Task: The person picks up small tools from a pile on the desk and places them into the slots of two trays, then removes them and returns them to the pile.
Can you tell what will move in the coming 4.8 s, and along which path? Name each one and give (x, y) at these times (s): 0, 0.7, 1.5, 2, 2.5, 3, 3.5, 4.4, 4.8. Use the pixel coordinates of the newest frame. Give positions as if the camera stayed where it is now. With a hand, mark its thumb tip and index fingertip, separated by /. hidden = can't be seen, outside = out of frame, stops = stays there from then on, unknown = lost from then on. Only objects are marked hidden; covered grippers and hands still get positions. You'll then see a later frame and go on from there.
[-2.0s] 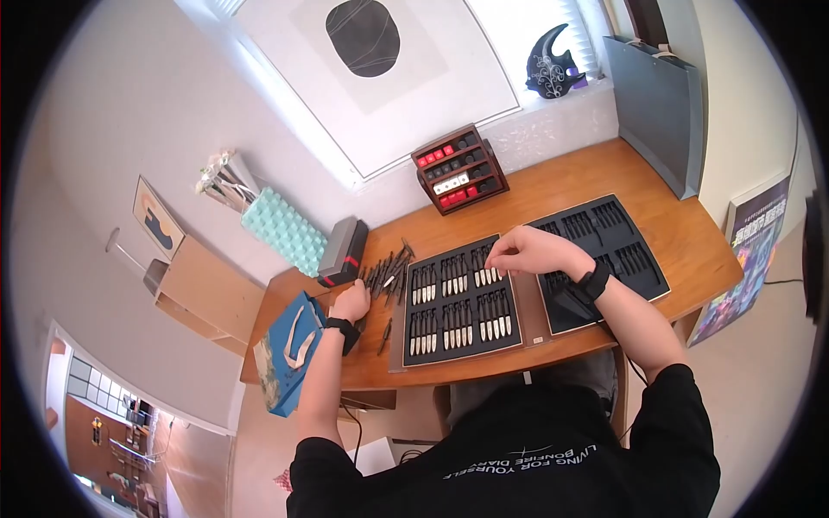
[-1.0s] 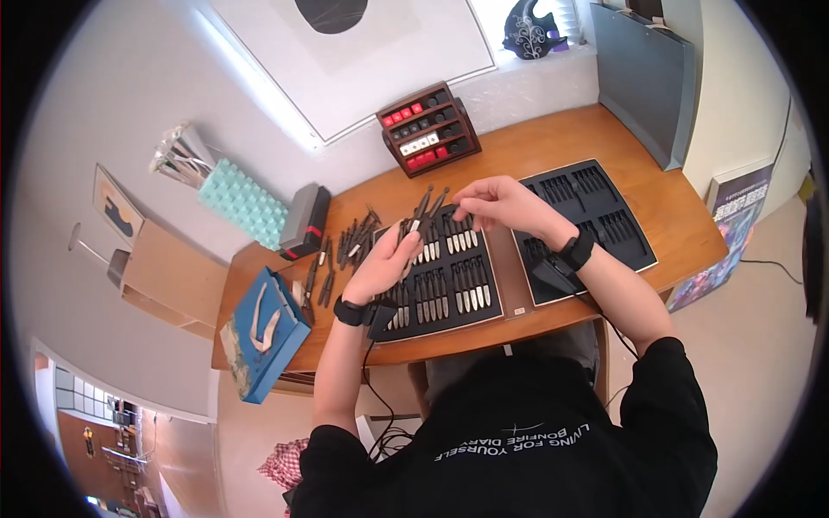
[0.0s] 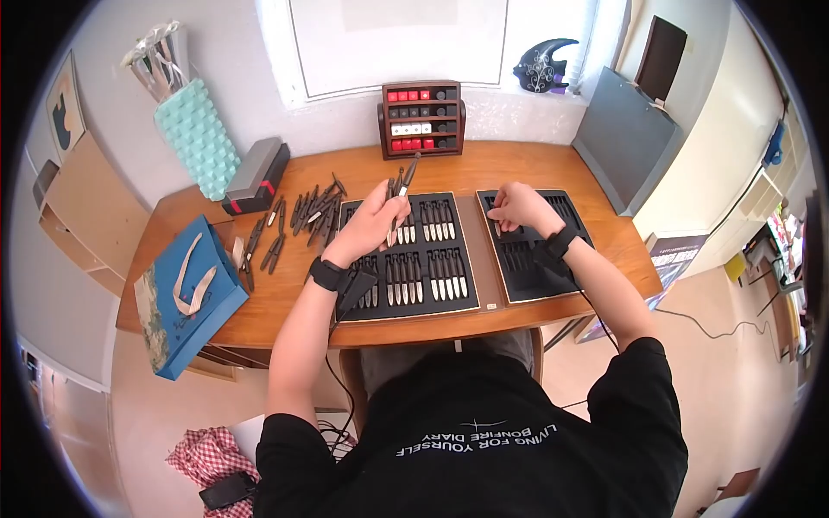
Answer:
bunch of dark small tools: (399, 194) (399, 196) (404, 198) (407, 200) (412, 206) (403, 219) (404, 221) (408, 228) (411, 235)
dark white-tipped small tool: hidden hidden hidden hidden (427, 188) (486, 184) (501, 217) stops
right hand: (494, 214)/(502, 213) (495, 215)/(499, 202) (497, 221)/(496, 205) (501, 228)/(491, 203) (471, 202)/(464, 193) (491, 176)/(490, 181) (499, 214)/(503, 214) (474, 206)/(467, 200) (450, 191)/(442, 197)

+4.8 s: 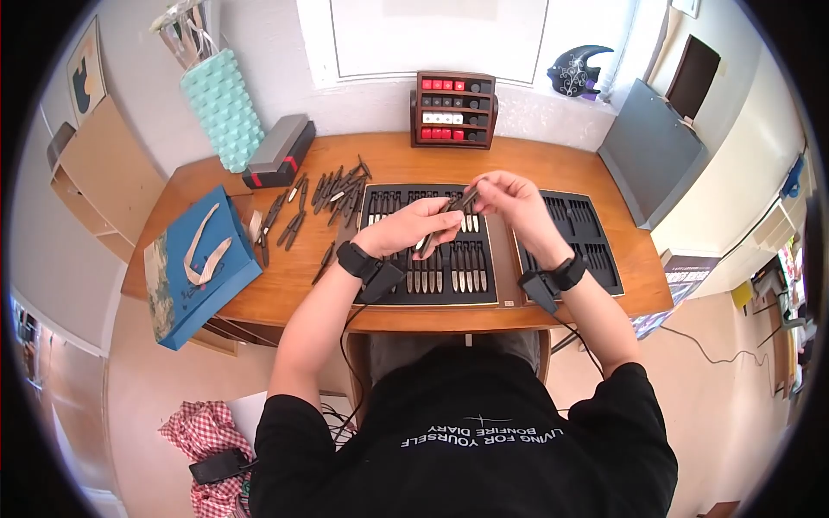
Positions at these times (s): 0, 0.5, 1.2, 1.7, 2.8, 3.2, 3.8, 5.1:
dark white-tipped small tool: (464, 199) (538, 212) (529, 215) (528, 217) hidden hidden (529, 215) (529, 215)
dark white-tipped small tool: hidden hidden hidden hidden (444, 239) (465, 198) (537, 188) (533, 215)
right hand: (482, 183)/(472, 188) (535, 188)/(542, 197) (530, 216)/(529, 202) (532, 226)/(526, 205) (460, 212)/(460, 214) (474, 197)/(472, 201) (538, 181)/(543, 189) (538, 217)/(537, 198)

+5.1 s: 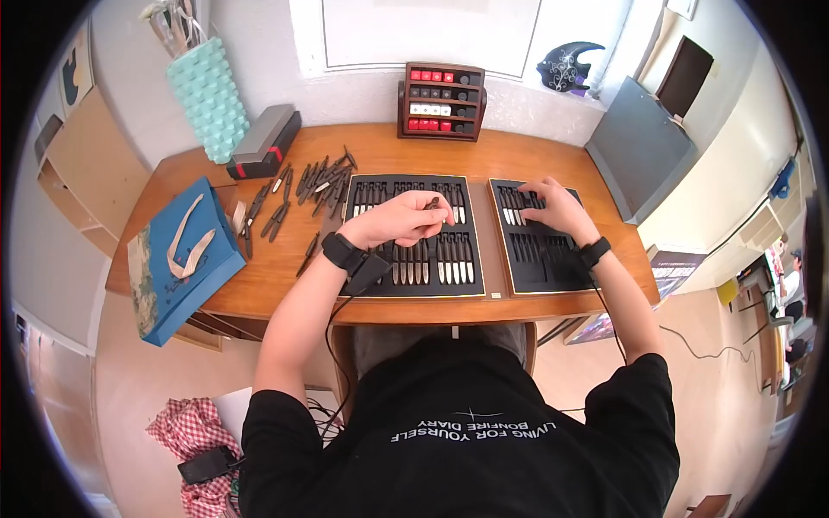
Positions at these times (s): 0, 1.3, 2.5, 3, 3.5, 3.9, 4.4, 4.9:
dark white-tipped small tool: (431, 206) (441, 210) (526, 207) stops
left hand: (447, 213)/(447, 224) (443, 189)/(431, 202) (435, 178)/(432, 198) (385, 178)/(380, 184) (309, 245)/(292, 242) (323, 188)/(302, 187) (325, 189)/(311, 180) (306, 190)/(294, 187)
right hand: (525, 209)/(524, 190) (453, 210)/(455, 212) (530, 211)/(527, 195) (534, 206)/(528, 194) (560, 161)/(550, 160) (559, 164)/(550, 162) (557, 169)/(547, 165) (558, 171)/(546, 168)

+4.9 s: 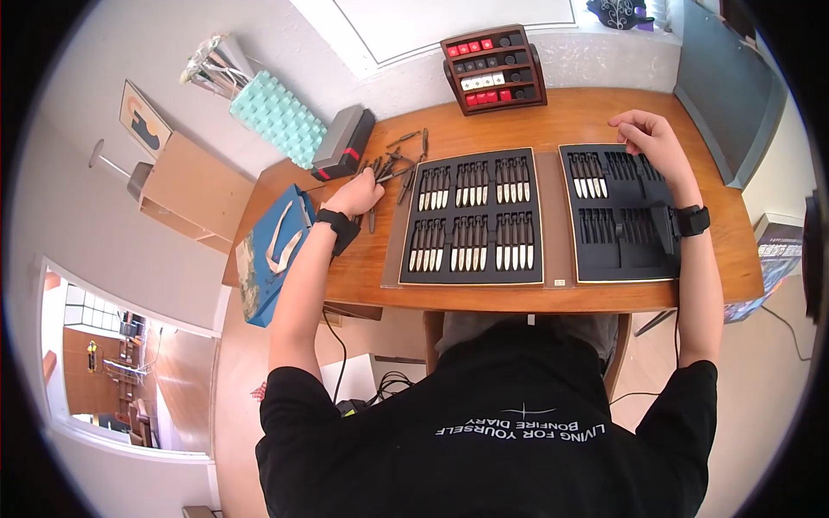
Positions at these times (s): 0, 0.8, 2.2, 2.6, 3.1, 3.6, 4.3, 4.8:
bunch of dark small tools: (377, 175) (366, 187) (351, 189) (422, 164) (422, 164) (396, 165) (403, 171) (409, 171)
dark white-tipped small tool: hidden hidden hidden hidden (417, 150) (550, 115) (614, 176) (610, 177)
left hand: (378, 185)/(369, 182) (371, 194)/(359, 191) (359, 182)/(362, 191) (424, 151)/(433, 152) (436, 163)/(441, 152) (398, 149)/(412, 150) (408, 152)/(422, 156) (412, 161)/(422, 153)
right hand: (625, 128)/(611, 125) (622, 129)/(611, 127) (620, 130)/(609, 128) (605, 115)/(594, 114) (434, 148)/(441, 149) (556, 101)/(555, 95) (613, 169)/(615, 166) (626, 174)/(618, 170)

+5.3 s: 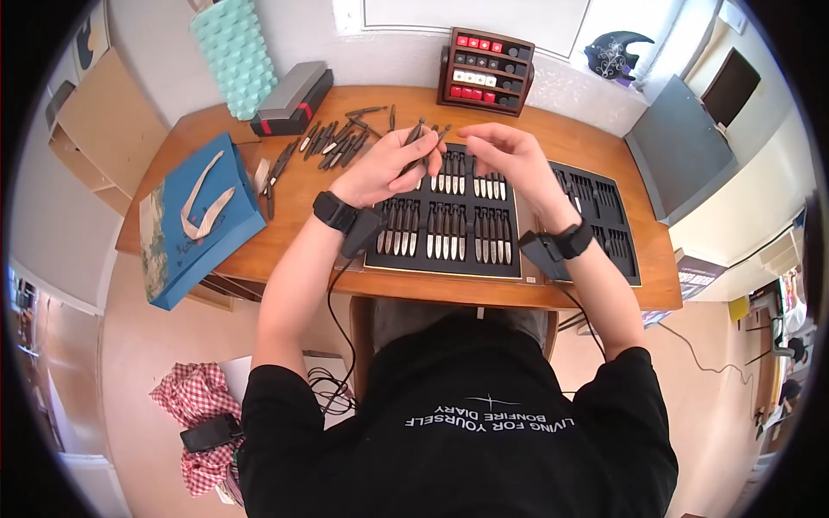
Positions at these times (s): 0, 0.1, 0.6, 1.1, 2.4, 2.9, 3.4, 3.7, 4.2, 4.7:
bunch of dark small tools: (417, 146) (420, 151) (426, 155) (424, 151) (429, 163) hidden hidden hidden hidden hidden
dark white-tipped small tool: (438, 140) (440, 148) (457, 146) (573, 168) (581, 197) stops
dark white-tipped small tool: hidden hidden hidden hidden hidden (454, 150) (556, 147) (594, 195) (586, 198) (579, 193)
left hand: (430, 133)/(440, 151) (436, 139)/(444, 163) (442, 143)/(448, 166) (440, 142)/(443, 165) (442, 153)/(457, 166) (445, 147)/(450, 169) (434, 142)/(439, 170) (435, 144)/(436, 171) (438, 144)/(436, 172) (442, 144)/(446, 172)
right hand: (472, 143)/(462, 138) (458, 140)/(447, 135) (474, 133)/(465, 131) (570, 147)/(569, 154) (550, 165)/(542, 162) (458, 148)/(454, 152) (561, 140)/(552, 136) (595, 181)/(594, 185) (590, 194)/(587, 193) (582, 193)/(584, 195)

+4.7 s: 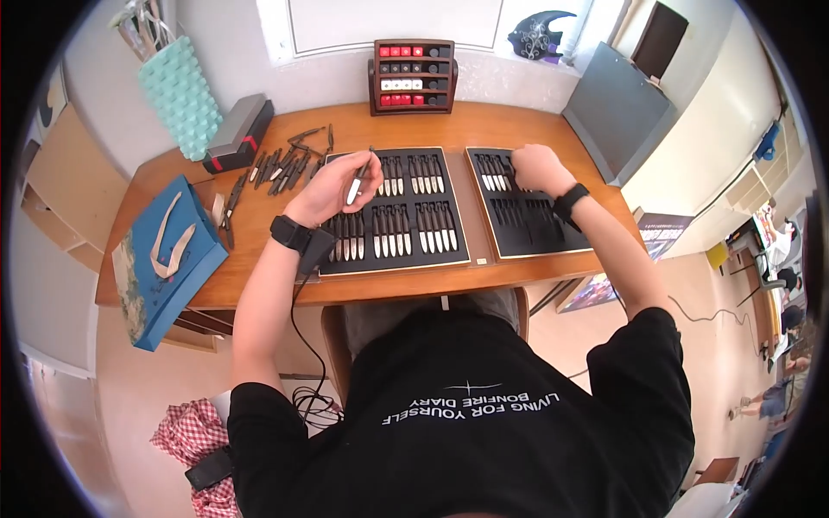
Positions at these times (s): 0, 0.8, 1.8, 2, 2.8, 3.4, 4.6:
dark white-tipped small tool: (359, 179) (375, 161) (531, 175) stops
bunch of dark small tools: hidden hidden (241, 192) (241, 192) (239, 191) (258, 174) (259, 162)
left hand: (369, 150)/(376, 174) (375, 160)/(378, 158) (372, 156)/(376, 161) (370, 155)/(376, 162) (239, 213)/(224, 205) (250, 182)/(246, 178) (262, 169)/(253, 179)
right hand: (521, 172)/(524, 173) (375, 174)/(379, 158) (532, 170)/(533, 170) (531, 175)/(531, 175) (535, 138)/(523, 137) (547, 131)/(536, 127) (540, 139)/(530, 136)

